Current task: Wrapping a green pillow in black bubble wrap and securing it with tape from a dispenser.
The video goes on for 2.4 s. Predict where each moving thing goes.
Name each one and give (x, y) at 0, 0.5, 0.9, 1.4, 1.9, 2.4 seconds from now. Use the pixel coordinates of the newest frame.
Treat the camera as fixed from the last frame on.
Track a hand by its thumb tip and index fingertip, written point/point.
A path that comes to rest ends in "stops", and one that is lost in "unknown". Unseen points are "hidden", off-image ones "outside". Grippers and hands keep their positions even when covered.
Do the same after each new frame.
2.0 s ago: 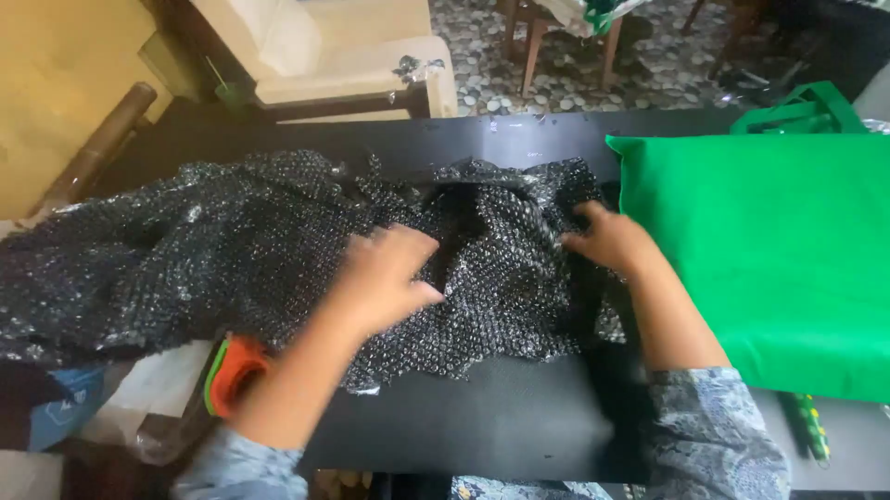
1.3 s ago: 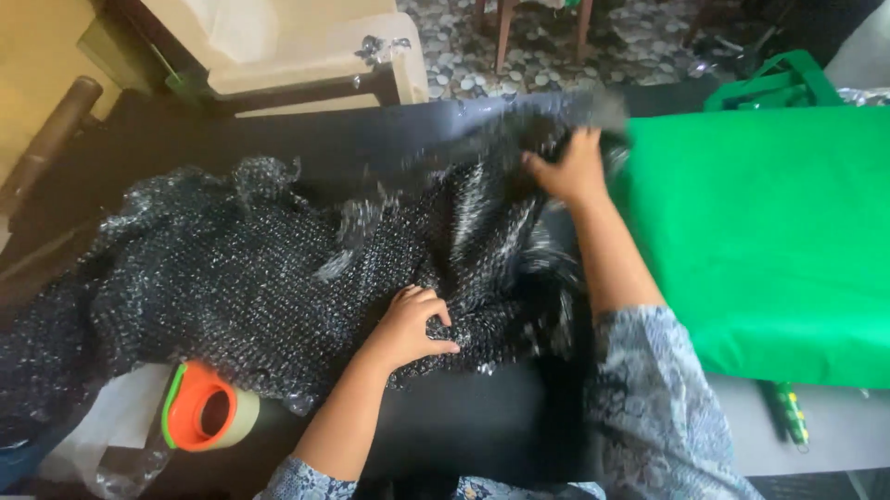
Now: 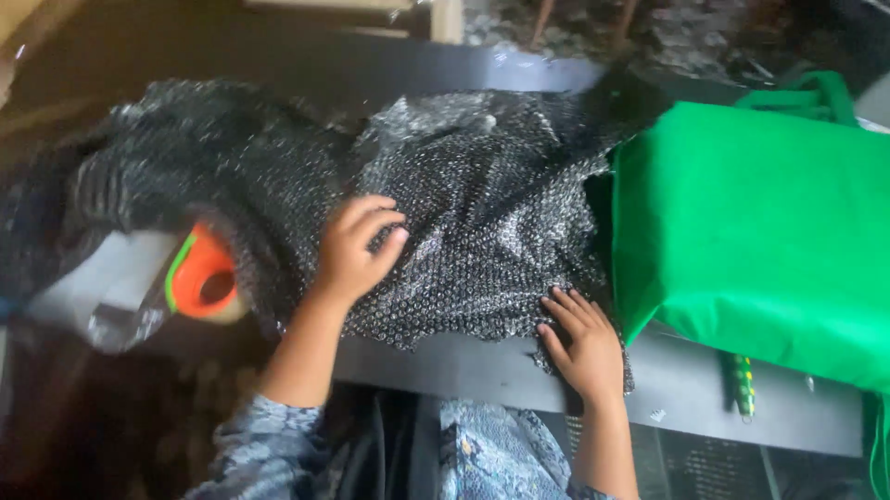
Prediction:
black bubble wrap sheet: (355, 194) (347, 235) (353, 213) (359, 219) (361, 212) (367, 210)
orange tape dispenser: (206, 275) (214, 282) (125, 294) (141, 312) (188, 271) (186, 268)
left hand: (401, 227)/(402, 219) (251, 318)/(227, 312) (177, 340)/(134, 346) (188, 344)/(160, 352) (224, 302)/(213, 296) (257, 308)/(214, 281)

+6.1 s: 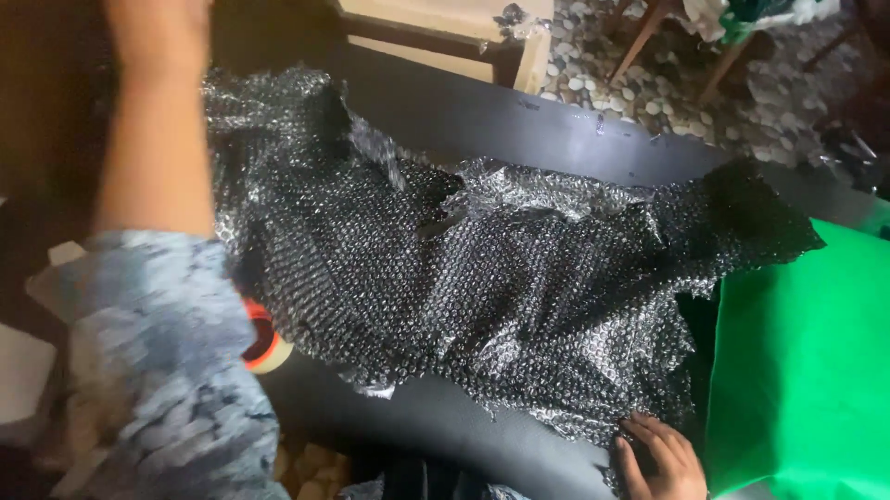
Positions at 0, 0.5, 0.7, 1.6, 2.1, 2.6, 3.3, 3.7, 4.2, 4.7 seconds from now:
black bubble wrap sheet: (424, 278) (427, 263) (417, 253) (426, 272) (409, 254) (410, 253) (444, 246) (466, 246) (489, 240) (487, 266)
left hand: (216, 3)/(214, 10) (349, 133)/(349, 118) (304, 140)/(331, 109) (114, 169)/(99, 169) (212, 61)/(205, 12) (282, 132)/(253, 104) (446, 145)/(437, 118) (522, 190)/(499, 190) (509, 165)/(500, 127) (473, 388)/(485, 326)

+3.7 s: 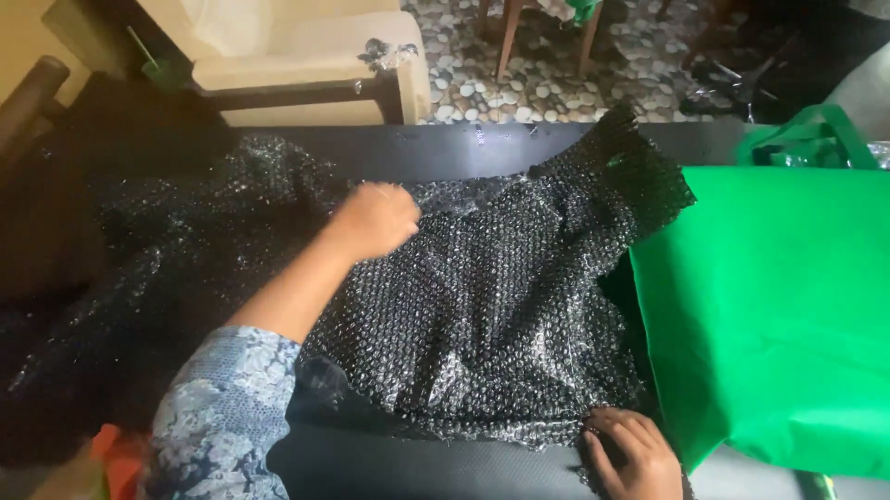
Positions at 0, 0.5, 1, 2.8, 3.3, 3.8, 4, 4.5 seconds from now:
black bubble wrap sheet: (375, 299) (399, 283) (394, 319) (414, 292) (414, 292) (414, 292) (414, 292) (642, 319)
green pillow in fabric bag: (779, 312) (779, 312) (779, 312) (850, 303) (858, 295) (760, 257) (490, 216) (374, 253)
left hand: (417, 222)/(396, 228) (400, 200)/(379, 165) (427, 446)/(422, 374) (601, 331)/(601, 309) (741, 396)/(659, 324) (542, 304)/(529, 262) (263, 299)/(237, 257) (193, 315)/(141, 292)
right hand: (584, 437)/(588, 423) (586, 437)/(590, 427) (590, 447)/(595, 422) (735, 436)/(723, 404) unknown

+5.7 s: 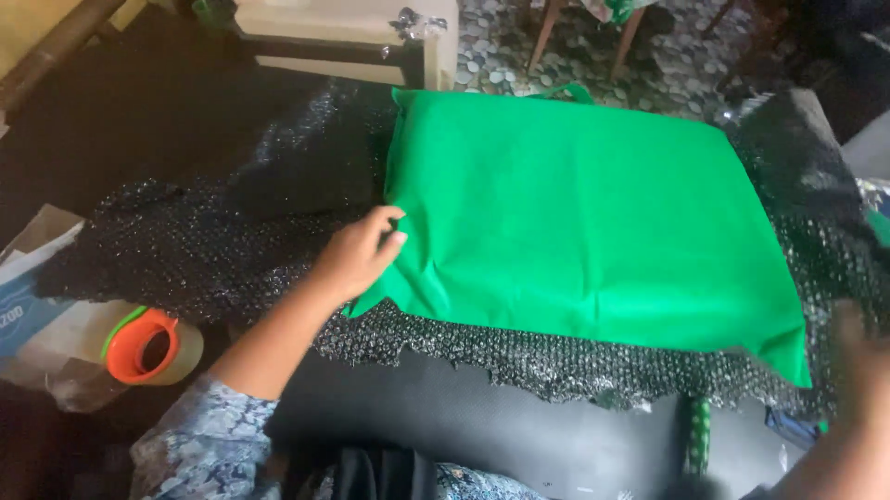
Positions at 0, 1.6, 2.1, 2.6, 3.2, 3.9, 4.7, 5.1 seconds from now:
black bubble wrap sheet: (313, 208) (312, 200) (207, 185) (207, 185) (207, 185) (200, 204) (305, 235) (304, 240)
green pillow in fabric bag: (577, 222) (559, 231) (594, 225) (551, 214) (477, 228) (480, 222) (511, 225) (514, 231)
left hand: (403, 241)/(399, 213) (258, 115)/(208, 75) (409, 270)/(389, 226) (301, 236)/(305, 201) (253, 247)/(251, 221) (83, 257)/(75, 303) (306, 332)/(282, 329) (340, 369)/(308, 374)

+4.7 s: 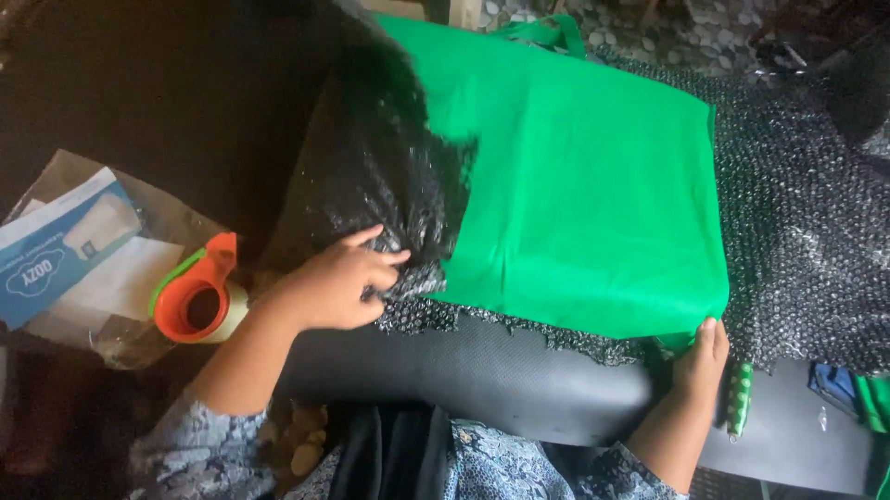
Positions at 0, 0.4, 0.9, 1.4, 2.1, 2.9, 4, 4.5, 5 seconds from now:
black bubble wrap sheet: (389, 194) (388, 200) (390, 201) (396, 187) (463, 173) (404, 200) (392, 224) (870, 252) (566, 223)
green pillow in fabric bag: (556, 187) (571, 194) (571, 194) (571, 194) (571, 194) (569, 206) (561, 201) (501, 153) (501, 153)
left hand: (373, 297)/(352, 294) (409, 336)/(378, 340) (406, 316)/(406, 311) (376, 88)/(328, 84) outside (320, 175)/(300, 163) (310, 251)/(282, 223) (428, 278)/(417, 216) (440, 278)/(423, 217)
right hand: (713, 322)/(697, 316) (727, 329)/(766, 307) (448, 264)/(439, 233) (442, 259)/(446, 233) (453, 259)/(455, 235) (724, 224)/(748, 203) (692, 278)/(674, 276) outside (577, 330)/(580, 341)

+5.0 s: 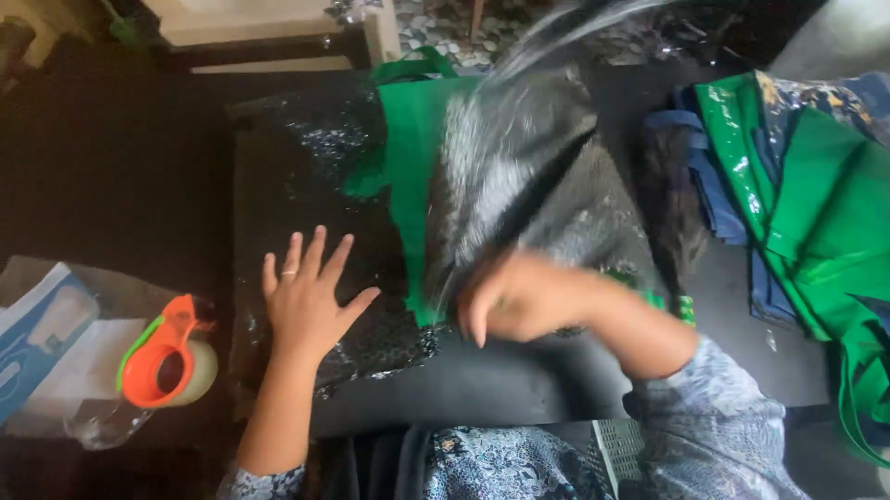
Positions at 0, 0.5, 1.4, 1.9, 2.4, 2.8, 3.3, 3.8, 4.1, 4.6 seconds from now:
black bubble wrap sheet: (466, 215) (431, 225) (436, 234) (430, 240) (436, 239) (438, 234) (442, 256) (434, 262) (434, 262) (428, 240)
green pillow in fabric bag: (410, 167) (410, 167) (410, 167) (410, 167) (410, 167) (391, 176) (392, 190) (385, 204) (385, 204) hidden
left hand: (376, 292)/(349, 240) (376, 289)/(348, 239) (396, 309)/(386, 265) (386, 306)/(368, 278) (373, 320)/(366, 274) (249, 317)/(214, 273) (270, 359)/(231, 293) (270, 329)/(251, 262) (359, 305)/(349, 200) (389, 294)/(383, 218)
right hand: (496, 307)/(498, 316) (476, 404)/(473, 420) (669, 293)/(668, 282) (653, 358)/(651, 344) (645, 373)/(658, 350) (639, 351)/(669, 307) (674, 364)/(669, 306) (695, 330)/(720, 278) (497, 255)/(493, 178) (438, 172)/(425, 147)

